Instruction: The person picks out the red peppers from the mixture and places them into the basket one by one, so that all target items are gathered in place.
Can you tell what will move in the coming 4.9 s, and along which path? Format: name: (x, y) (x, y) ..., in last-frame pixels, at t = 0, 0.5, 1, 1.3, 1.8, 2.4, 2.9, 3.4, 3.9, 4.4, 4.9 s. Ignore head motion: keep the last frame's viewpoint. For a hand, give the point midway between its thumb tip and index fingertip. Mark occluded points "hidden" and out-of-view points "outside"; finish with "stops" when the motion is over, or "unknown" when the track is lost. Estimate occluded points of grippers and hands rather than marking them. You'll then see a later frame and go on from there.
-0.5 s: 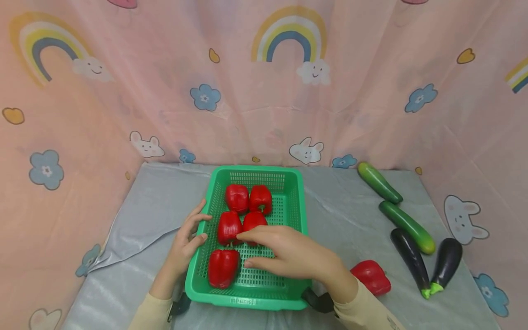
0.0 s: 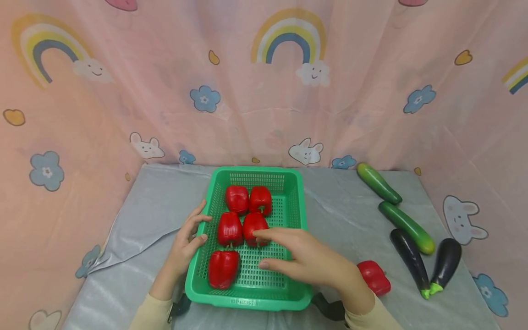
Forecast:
red bell pepper: (371, 278) (371, 278) (371, 278) (371, 278) (371, 278) (371, 278) (367, 279) (367, 280) (365, 279) (367, 277) (364, 267)
right hand: (263, 250) (287, 246) (313, 247) (327, 246) (350, 255) (364, 270) (364, 273) (361, 273) (364, 270) (366, 268) (357, 259)

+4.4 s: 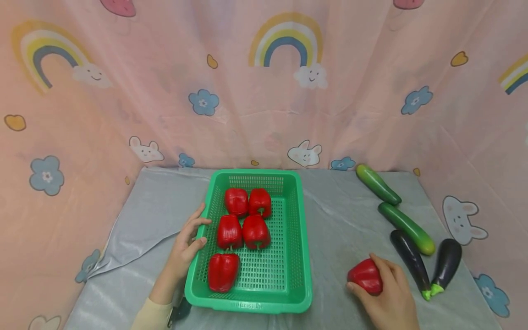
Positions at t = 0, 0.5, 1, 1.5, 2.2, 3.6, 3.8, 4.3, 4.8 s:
red bell pepper: (365, 277) (362, 267) (354, 256) (340, 245) (320, 241) (276, 241) (270, 241) (256, 238) (248, 234)
right hand: (367, 269) (357, 260) (350, 249) (337, 239) (319, 238) (274, 242) (268, 243) (259, 241) (249, 235)

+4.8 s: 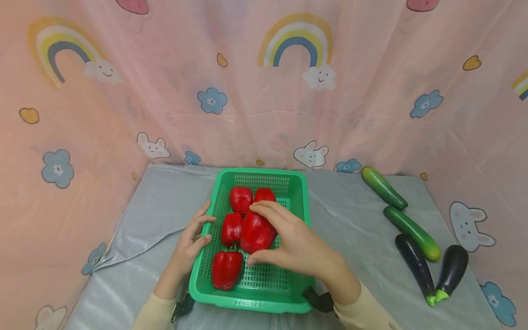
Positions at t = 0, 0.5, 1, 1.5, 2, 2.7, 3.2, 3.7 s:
red bell pepper: (258, 233) (256, 241) (255, 252) (254, 260) (256, 264) (256, 268) (257, 269) (262, 273)
right hand: (254, 234) (252, 241) (251, 253) (251, 261) (252, 264) stops

